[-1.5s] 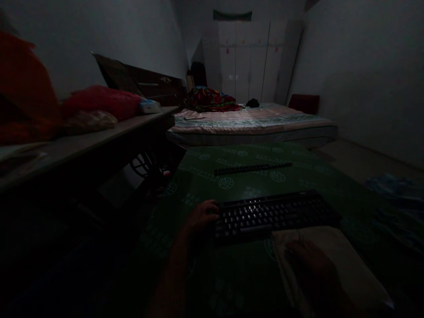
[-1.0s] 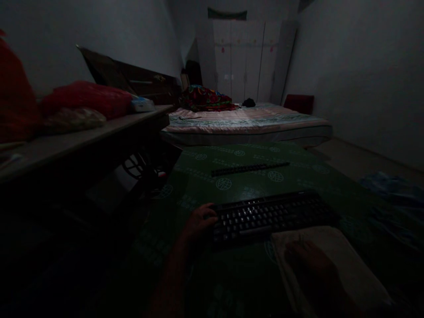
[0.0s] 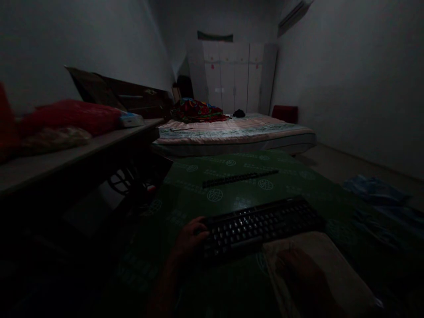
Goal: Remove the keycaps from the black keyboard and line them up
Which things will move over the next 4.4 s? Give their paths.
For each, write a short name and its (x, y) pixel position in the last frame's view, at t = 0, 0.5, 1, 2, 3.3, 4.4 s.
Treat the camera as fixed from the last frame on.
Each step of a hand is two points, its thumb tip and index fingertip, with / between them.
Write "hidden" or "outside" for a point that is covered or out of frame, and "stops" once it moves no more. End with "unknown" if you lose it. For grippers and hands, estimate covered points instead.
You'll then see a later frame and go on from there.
wire keycap puller: (291, 249) (292, 248) (290, 244) (223, 213) (202, 228) (206, 225)
left hand: (207, 233)/(207, 233) (207, 233)/(207, 233) (208, 235)/(208, 233) (207, 239)/(209, 236) (205, 239)/(210, 230) (209, 242)/(212, 232)
right hand: (285, 265)/(280, 265) (283, 265)/(279, 262) (290, 256)/(281, 244) (209, 228)/(214, 227) (196, 231)/(197, 231) (195, 226)/(197, 232)

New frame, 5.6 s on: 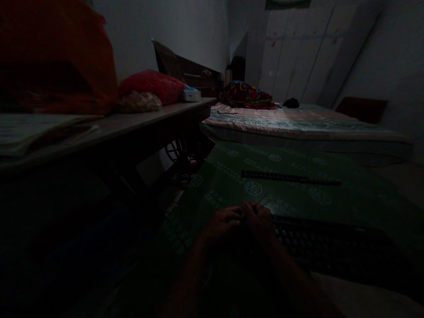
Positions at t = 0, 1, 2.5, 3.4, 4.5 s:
black keycap: hidden (244, 200) (242, 178) stops
left hand: (241, 225)/(245, 221) (232, 208)/(233, 205) (229, 208)/(232, 206) (229, 208)/(232, 206) (239, 218)/(239, 217)
right hand: (243, 203)/(244, 216) (248, 205)/(241, 197) (245, 182)/(243, 180) (245, 183)/(242, 179) (265, 204)/(264, 210)

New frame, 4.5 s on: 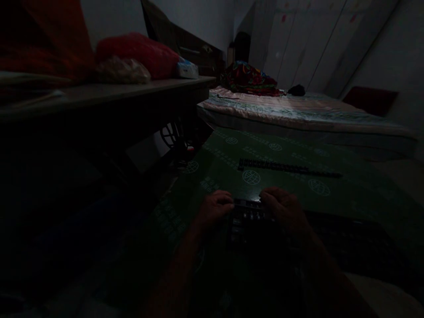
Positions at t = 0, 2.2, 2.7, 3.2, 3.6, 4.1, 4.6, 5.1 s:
wire keycap puller: hidden (242, 200) (244, 202) (243, 202) (245, 200) (246, 199) (249, 198) (257, 191)
right hand: (261, 194)/(259, 200) (242, 204)/(237, 206) (241, 206)/(236, 207) (236, 207)/(238, 207) (237, 203)/(236, 202) (239, 201)/(237, 203) (241, 200)/(238, 205) (245, 196)/(246, 206)

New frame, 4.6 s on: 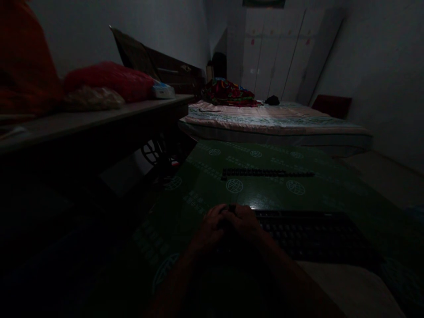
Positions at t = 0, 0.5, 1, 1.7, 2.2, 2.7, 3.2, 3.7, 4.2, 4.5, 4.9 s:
wire keycap puller: (232, 208) (239, 201) (238, 206) hidden hidden hidden hidden hidden hidden hidden hidden
black keycap: hidden hidden hidden (236, 200) (220, 214) (231, 185) (228, 181) stops
left hand: (227, 228)/(233, 214) (229, 226)/(235, 221) (224, 221)/(230, 216) (221, 213)/(214, 215) (219, 214)/(216, 217) (214, 208)/(212, 208) stops
right hand: (225, 212)/(223, 217) (227, 208)/(230, 218) (225, 213)/(222, 215) (237, 202)/(233, 204) (223, 218)/(218, 216) (233, 188)/(230, 188) (232, 182)/(230, 181) stops

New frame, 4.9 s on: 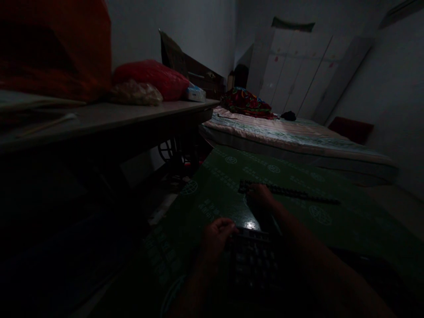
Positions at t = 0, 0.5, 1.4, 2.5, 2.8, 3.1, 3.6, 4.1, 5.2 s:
wire keycap puller: hidden hidden (292, 227) (268, 229) (265, 226) (264, 224) (265, 226) (259, 231) (264, 220)
left hand: (235, 225)/(234, 225) (235, 224)/(234, 225) (257, 255)/(260, 244) (259, 257)/(261, 244) (256, 255)/(261, 246) (254, 252)/(261, 244) (254, 250)/(259, 243) (253, 252)/(257, 242) (256, 250)/(261, 237)
right hand: (250, 193)/(247, 192) (250, 190)/(249, 190) (275, 244)/(269, 241) (261, 243)/(256, 246) (260, 241)/(256, 245) (259, 240)/(255, 244) (258, 239)/(255, 241) (253, 237)/(252, 235) (256, 227)/(256, 237)

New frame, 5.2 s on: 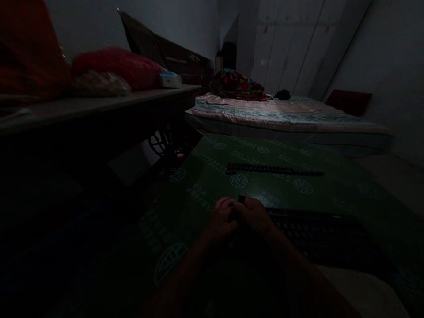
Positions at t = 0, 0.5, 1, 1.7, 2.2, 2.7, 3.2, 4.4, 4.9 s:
black keycap: hidden hidden hidden (231, 212) (235, 202) (222, 209) (224, 208) (238, 174) (238, 174)
left hand: (237, 223)/(242, 212) (238, 228)/(241, 213) (237, 224)/(239, 220) (231, 220)/(233, 216) (225, 212)/(222, 207) (225, 214)/(220, 208) (224, 214)/(218, 205) (218, 203)/(218, 202) (218, 202)/(218, 202)
right hand: (235, 203)/(236, 212) (235, 205)/(238, 215) (234, 207)/(238, 216) (233, 214)/(233, 219) (238, 207)/(233, 210) (229, 218)/(221, 215) (227, 213)/(220, 212) (241, 175)/(240, 175) (241, 175)/(240, 174)

